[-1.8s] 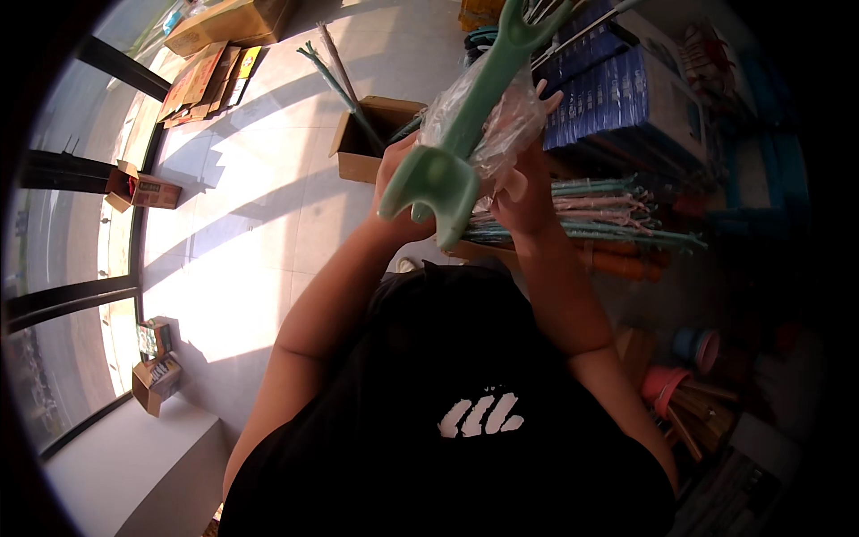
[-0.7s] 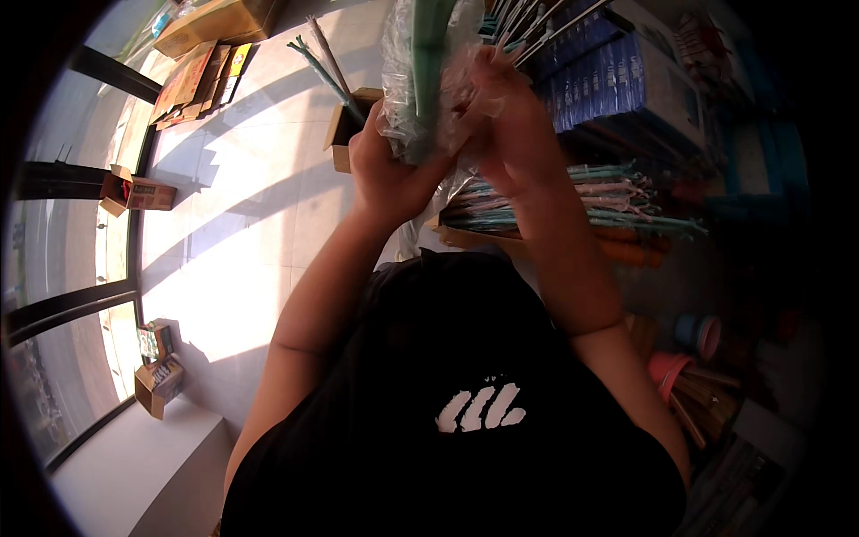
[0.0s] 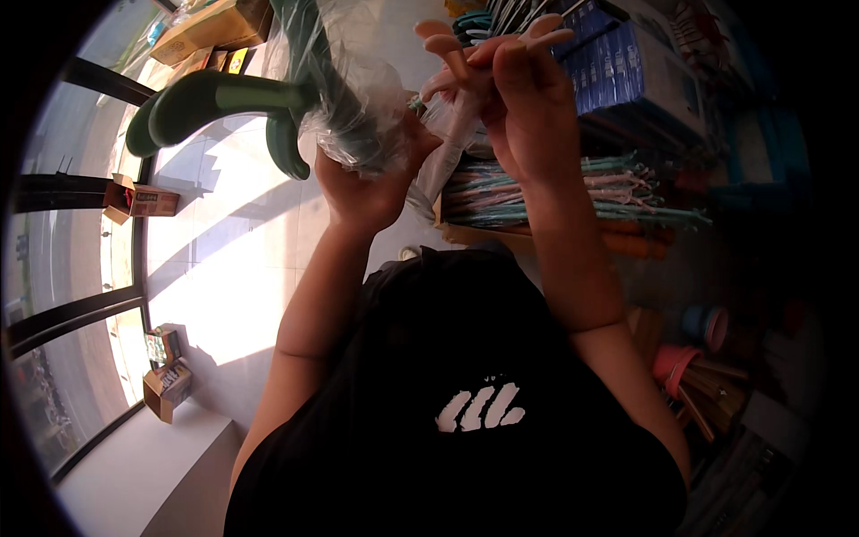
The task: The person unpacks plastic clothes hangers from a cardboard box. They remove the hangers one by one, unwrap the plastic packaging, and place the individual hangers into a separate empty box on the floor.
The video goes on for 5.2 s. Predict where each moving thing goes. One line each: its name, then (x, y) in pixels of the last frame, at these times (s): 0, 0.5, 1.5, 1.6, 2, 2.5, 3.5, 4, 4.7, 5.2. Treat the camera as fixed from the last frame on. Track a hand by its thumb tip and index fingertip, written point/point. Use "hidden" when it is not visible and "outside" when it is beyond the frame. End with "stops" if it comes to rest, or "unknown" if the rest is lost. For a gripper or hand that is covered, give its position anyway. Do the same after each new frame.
green forked clothes pole in plastic wrap: (357, 134) (340, 130) (293, 120) (300, 116) (312, 115) (330, 127) (381, 172) (391, 197) (360, 200) (395, 194)
pink forked clothes pole in plastic wrap: (456, 128) (444, 141) (414, 130) (412, 129) (420, 131) (410, 141) (418, 178) (427, 199) (419, 200) (429, 202)
left hand: (428, 144)/(400, 115) (415, 141)/(390, 112) (360, 98)/(330, 63) (374, 96)/(334, 58) (387, 97)/(361, 63) (371, 133)/(368, 109) (402, 177)/(397, 167) (401, 202)/(399, 193) (385, 194)/(379, 188) (410, 208)/(399, 208)
right hand: (519, 58)/(478, 62) (492, 83)/(459, 98) (406, 132)/(384, 106) (408, 133)/(388, 107) (435, 125)/(403, 107) (424, 130)/(400, 116) (416, 179)/(409, 175) (424, 195)/(422, 192) (423, 192)/(421, 193) (432, 193)/(430, 194)

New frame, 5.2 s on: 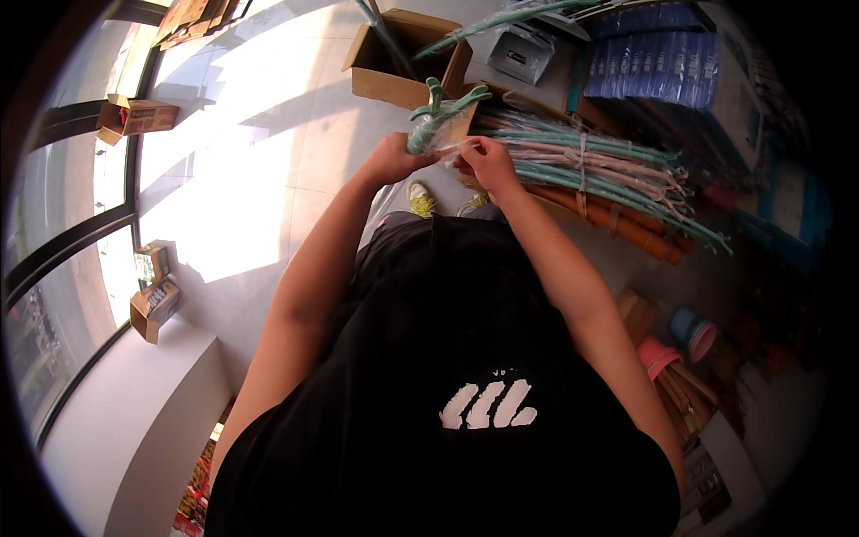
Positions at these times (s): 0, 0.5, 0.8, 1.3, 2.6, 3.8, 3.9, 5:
green forked clothes pole in plastic wrap: (420, 140) (414, 135) (414, 142) (311, 151) (307, 222) (266, 196) (262, 193) outside
pink forked clothes pole in plastic wrap: (456, 154) (453, 157) (447, 159) (457, 135) (447, 156) (492, 51) (489, 52) (472, 78)
left hand: (435, 159)/(421, 154) (426, 154)/(417, 149) (426, 161)/(411, 154) (337, 138)/(336, 131) (324, 210)/(316, 203) (279, 178)/(272, 174) (277, 173)/(270, 170) outside
right hand: (462, 145)/(459, 145) (456, 164)/(459, 152) (444, 164)/(445, 152) (480, 127)/(481, 122) (441, 156)/(436, 151) (534, 42)/(525, 51) (530, 46)/(521, 53) (509, 75)/(506, 72)

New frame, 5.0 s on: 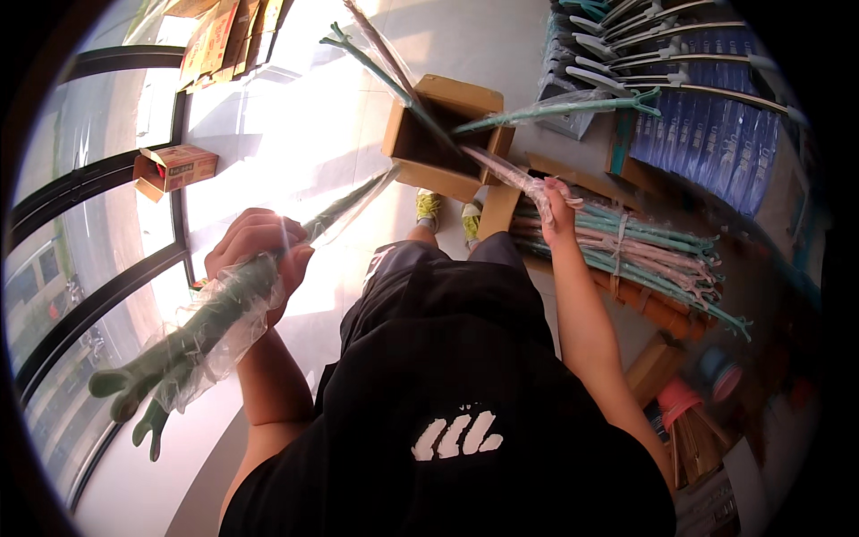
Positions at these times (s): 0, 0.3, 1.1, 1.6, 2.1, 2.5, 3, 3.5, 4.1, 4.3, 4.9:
green forked clothes pole in plastic wrap: (289, 248) (336, 190) (386, 168) (398, 169) (421, 193) (460, 178) (495, 207) (544, 226) (453, 297) (422, 310) (363, 308)
pink forked clothes pole in plastic wrap: (513, 176) (508, 171) (501, 194) (489, 197) (501, 219) stops
left hand: (313, 244)/(295, 240) (367, 194)/(351, 185) (404, 169)/(393, 161) (415, 174)/(407, 164) (428, 197)/(433, 173) (436, 202)/(445, 152) (497, 200)/(509, 168) (534, 205)/(537, 195) (470, 241)/(482, 239) (459, 267)/(480, 264) (379, 288)/(360, 308)
right hand: (549, 188)/(547, 179) (547, 188)/(546, 184) (548, 223)/(544, 225) (521, 245)/(536, 232) (408, 213)/(417, 161) (443, 188)/(448, 170) (461, 217)/(506, 175) (578, 234)/(565, 213) (522, 339)/(506, 284) (513, 360)/(516, 283) (545, 374)/(510, 277)

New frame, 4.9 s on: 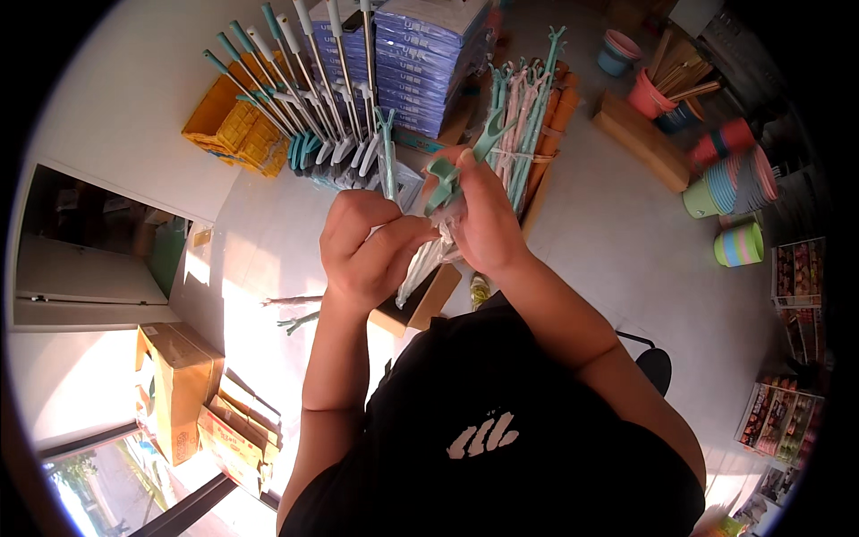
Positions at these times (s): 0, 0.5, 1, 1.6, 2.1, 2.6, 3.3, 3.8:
green forked clothes pole in plastic wrap: (438, 242) (393, 244) (365, 269) (388, 309) (387, 317) (399, 336) (415, 288) (451, 239)
pink forked clothes pole in plastic wrap: (474, 247) (474, 247) (474, 247) (474, 247) (474, 247) (456, 254) (430, 225) (423, 212)
left hand: (430, 232)/(424, 222) (376, 237)/(347, 231) (348, 257)/(334, 248) (387, 329)/(378, 327) (391, 345)/(386, 342) (402, 375)/(392, 356) (424, 307)/(413, 293) (459, 260)/(438, 229)
right hand: (466, 153)/(430, 172) (392, 233)/(375, 206) (363, 255)/(352, 242) (398, 314)/(386, 308) (410, 334)/(390, 333) (486, 238)/(485, 215) (438, 185)/(435, 187) (435, 168)/(426, 173)

